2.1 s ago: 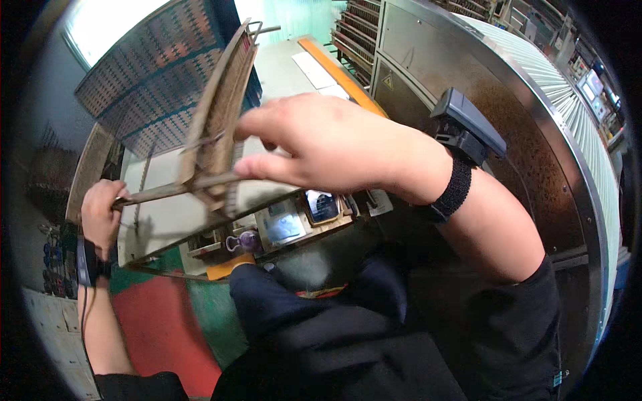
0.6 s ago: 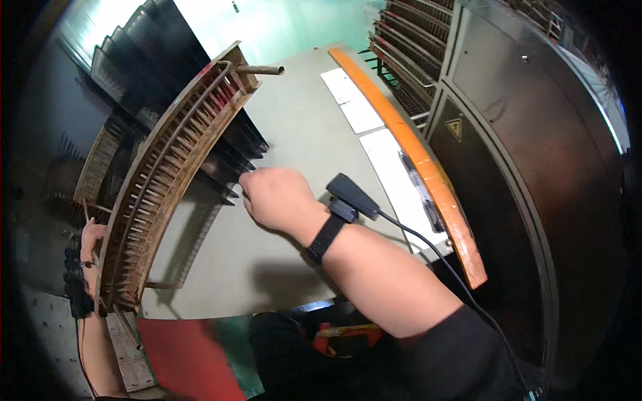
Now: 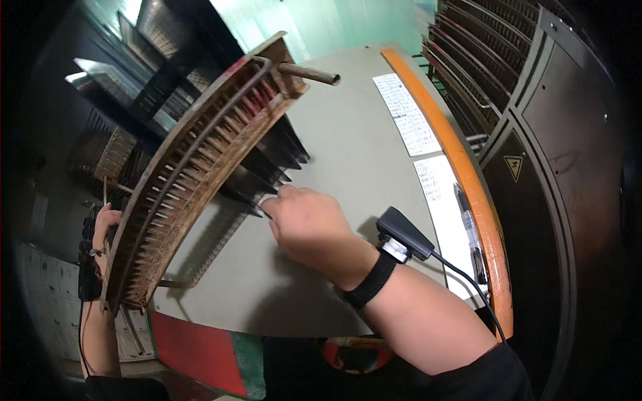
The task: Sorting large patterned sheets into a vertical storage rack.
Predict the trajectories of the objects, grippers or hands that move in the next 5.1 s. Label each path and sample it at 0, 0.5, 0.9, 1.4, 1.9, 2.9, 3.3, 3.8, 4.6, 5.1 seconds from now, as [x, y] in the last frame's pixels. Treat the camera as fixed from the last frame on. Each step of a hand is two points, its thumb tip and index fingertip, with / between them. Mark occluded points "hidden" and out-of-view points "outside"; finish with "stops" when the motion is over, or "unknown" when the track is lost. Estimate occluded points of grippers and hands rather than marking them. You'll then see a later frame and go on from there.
slotted metal storage rack: [186, 165] [196, 169] [199, 169] [191, 166] [162, 158] [194, 181] [197, 187] [204, 184] [204, 181] [203, 173]
stack of blue patterned sheets: [186, 75] [196, 70] [200, 68] [189, 60] [142, 108] [204, 69] [205, 70] [212, 78] [211, 72] [208, 64]
left hand: [122, 225]/[120, 221] [124, 224]/[121, 220] [123, 227]/[120, 220] [121, 224]/[119, 214] [112, 224]/[110, 214] [120, 222]/[118, 212] [122, 220]/[119, 210] stops
right hand: [278, 216]/[277, 211] [280, 213]/[285, 212] [278, 208]/[280, 209] [276, 204]/[276, 205] [265, 212]/[265, 207] [277, 207]/[276, 207] [277, 199]/[285, 196] [287, 188]/[291, 186] [296, 180]/[300, 174] [309, 164]/[310, 156]

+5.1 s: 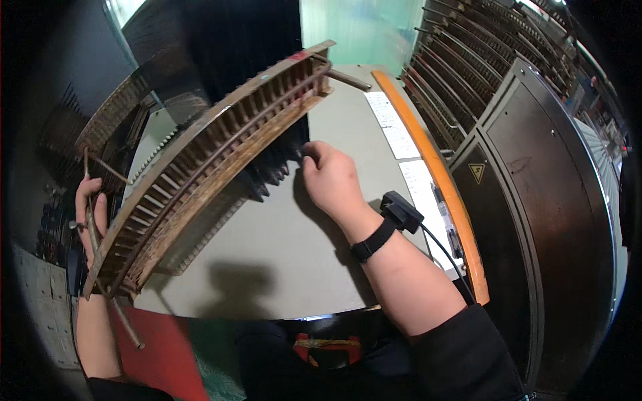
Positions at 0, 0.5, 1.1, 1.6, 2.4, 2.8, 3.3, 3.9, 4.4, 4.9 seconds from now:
slotted metal storage rack: [191, 160] [186, 157] [188, 158] [193, 156] [189, 160] [191, 163] [185, 155] [182, 297] [190, 325] [152, 343]
stack of blue patterned sheets: [231, 50] [221, 55] [220, 56] [227, 55] [226, 59] [229, 57] [200, 63] [112, 197] [89, 212] [74, 251]
left hand: [97, 196]/[96, 183] [91, 199]/[91, 186] [95, 195]/[95, 182] [96, 196]/[95, 184] [94, 195]/[94, 182] [97, 193]/[96, 181] [103, 179]/[103, 177] [147, 256]/[132, 234] [178, 311]/[167, 285] [59, 229]/[58, 213]
right hand: [307, 158]/[306, 151] [303, 154]/[297, 146] [297, 153]/[299, 150] [312, 145]/[313, 140] [305, 143]/[310, 141] [304, 143]/[310, 139] [340, 134]/[341, 116] [242, 336]/[235, 260] [181, 358]/[183, 325] [164, 347]/[178, 324]

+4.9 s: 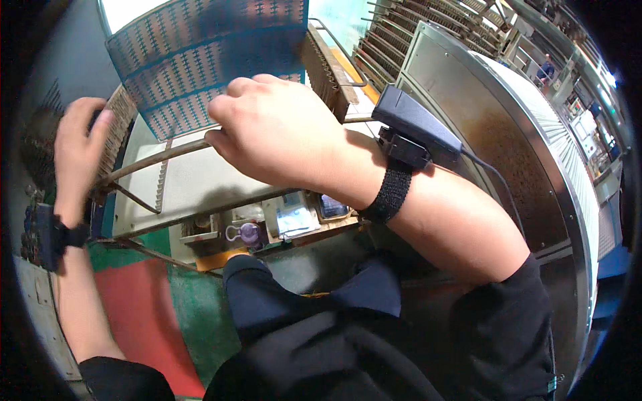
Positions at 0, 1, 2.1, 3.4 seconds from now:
slotted metal storage rack: [206, 143] [282, 95] [235, 135] [359, 85]
stack of blue patterned sheets: [206, 55] [230, 28] [184, 63] outside
left hand: [107, 118]/[105, 112] [183, 197]/[176, 179] [145, 167]/[149, 161] [257, 93]/[265, 119]
right hand: [223, 131]/[234, 122] [376, 36]/[372, 37] [328, 49]/[339, 58] unknown

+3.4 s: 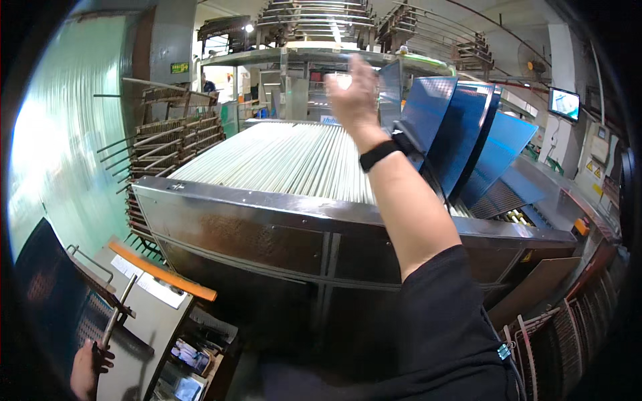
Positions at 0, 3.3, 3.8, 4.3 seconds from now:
slotted metal storage rack: [100, 326] [97, 375] stops
stack of blue patterned sheets: [50, 301] [78, 288] stops
blue and copper patterned sheet: [389, 95] [331, 91] [220, 109] [46, 251]
right hand: [321, 81]/[338, 59] [373, 52]/[385, 60] outside/[252, 21] unknown

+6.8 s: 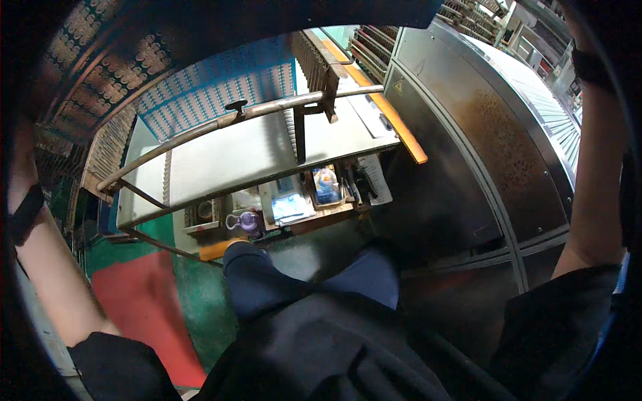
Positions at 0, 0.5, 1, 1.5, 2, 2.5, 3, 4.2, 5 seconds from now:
blue and copper patterned sheet: hidden hidden hidden outside outside outside outside [180, 7] [170, 4]

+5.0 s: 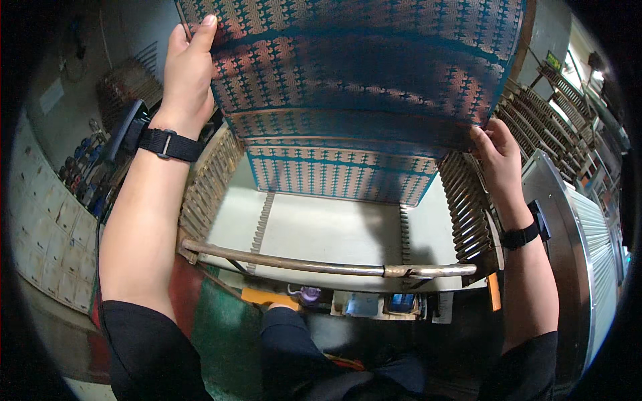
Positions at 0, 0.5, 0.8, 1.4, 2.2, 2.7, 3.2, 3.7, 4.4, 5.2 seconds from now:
slotted metal storage rack: [331, 241] [331, 241] [331, 241] [331, 241] [331, 241] [347, 244] [349, 241] [348, 243] [355, 245] [347, 250]
stack of blue patterned sheets: [339, 175] [339, 175] [339, 175] [339, 175] [339, 175] [339, 175] [339, 175] [339, 175] [339, 175] [302, 177]
blue and copper patterned sheet: [356, 55] [353, 65] [349, 66] [357, 62] [373, 79] [375, 77] [370, 79] [368, 83] [399, 145] [384, 176]
left hand: [211, 17]/[216, 20] [204, 22]/[210, 21] [213, 27]/[208, 29] [225, 29]/[221, 30] outside outside outside outside [359, 169]/[363, 129] [381, 270]/[367, 260]
right hand: [472, 127]/[471, 125] [463, 125]/[464, 125] [458, 130]/[467, 124] [480, 127]/[476, 133] [462, 187]/[465, 171] [388, 275]/[411, 271] [398, 261]/[413, 256] [397, 278]/[406, 256] [403, 287]/[405, 255] [409, 281]/[418, 268]

